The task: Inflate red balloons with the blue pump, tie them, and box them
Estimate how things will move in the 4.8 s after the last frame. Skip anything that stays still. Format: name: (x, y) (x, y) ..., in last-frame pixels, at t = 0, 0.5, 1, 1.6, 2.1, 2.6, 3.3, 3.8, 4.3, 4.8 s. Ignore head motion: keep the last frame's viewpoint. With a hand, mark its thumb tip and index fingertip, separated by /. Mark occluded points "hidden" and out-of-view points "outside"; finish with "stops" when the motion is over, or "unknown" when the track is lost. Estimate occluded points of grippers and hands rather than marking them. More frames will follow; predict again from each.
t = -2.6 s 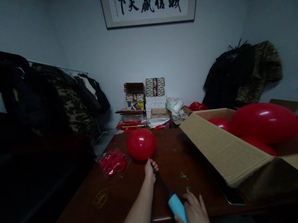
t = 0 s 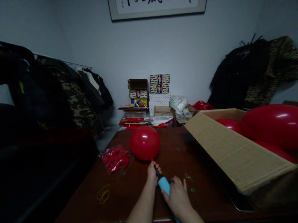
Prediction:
blue hand pump: (167, 191) (186, 216) (184, 215) (170, 193) (180, 212) (183, 215) (170, 192) (178, 208) (183, 214) (170, 192)
right hand: (166, 190)/(169, 185) (190, 220)/(189, 218) (183, 220)/(188, 214) (169, 192)/(172, 187) (182, 215)/(183, 210) (182, 219)/(186, 212) (169, 191)/(171, 186) (178, 211)/(180, 204) unknown

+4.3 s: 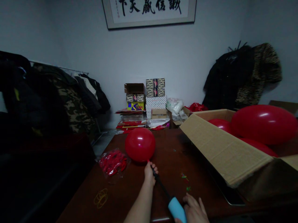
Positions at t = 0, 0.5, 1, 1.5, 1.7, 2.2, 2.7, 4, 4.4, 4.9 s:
inflated red balloon: (140, 145) (143, 145) (146, 144) (140, 145) (141, 145) (142, 145) (144, 143) (140, 144) (139, 145) (147, 147)
blue hand pump: (178, 211) (166, 191) (176, 209) (181, 215) (175, 208) (165, 193) (169, 199) (169, 197) (172, 192) (172, 192)
left hand: (149, 159)/(151, 164) (151, 161)/(153, 166) (150, 160)/(152, 165) (150, 160)/(152, 165) (149, 161)/(151, 166) (151, 162)/(152, 166) (151, 159)/(153, 163) (143, 157)/(145, 161) (140, 158)/(141, 161) (139, 163)/(141, 163)

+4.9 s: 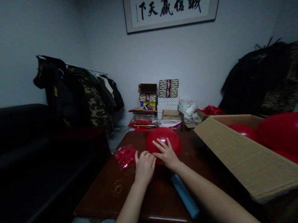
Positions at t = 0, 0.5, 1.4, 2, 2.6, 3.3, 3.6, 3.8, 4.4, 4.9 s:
inflated red balloon: (163, 146) (166, 142) (156, 148) (158, 147) (150, 174) (157, 187) (159, 178) (158, 175) (157, 177) (156, 192)
left hand: (156, 159)/(158, 160) (159, 156)/(161, 155) (171, 161)/(172, 161) (165, 158)/(167, 158) (149, 165)/(151, 167) (150, 172)/(152, 175) (151, 171)/(153, 172) (152, 171)/(154, 173) (147, 166)/(151, 168) (152, 165)/(155, 168)
right hand: (156, 157)/(152, 154) (161, 155)/(156, 150) (193, 170)/(191, 171) (174, 159)/(174, 160) (152, 165)/(152, 165) (152, 174)/(152, 173) (154, 174)/(154, 172) (153, 175)/(153, 172) (157, 164)/(156, 164) (158, 167)/(158, 168)

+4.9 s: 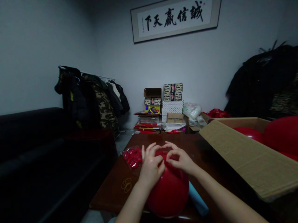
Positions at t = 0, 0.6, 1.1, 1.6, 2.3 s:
inflated red balloon: (167, 184) (159, 185) (160, 177) (155, 168) (150, 173)
left hand: (162, 161)/(165, 163) (162, 163)/(165, 163) (162, 163)/(164, 165) (158, 156)/(161, 157) (158, 157)/(162, 158)
right hand: (167, 163)/(167, 163) (167, 160)/(163, 159) (164, 156)/(161, 153) (165, 160)/(160, 154) (164, 166)/(159, 154)

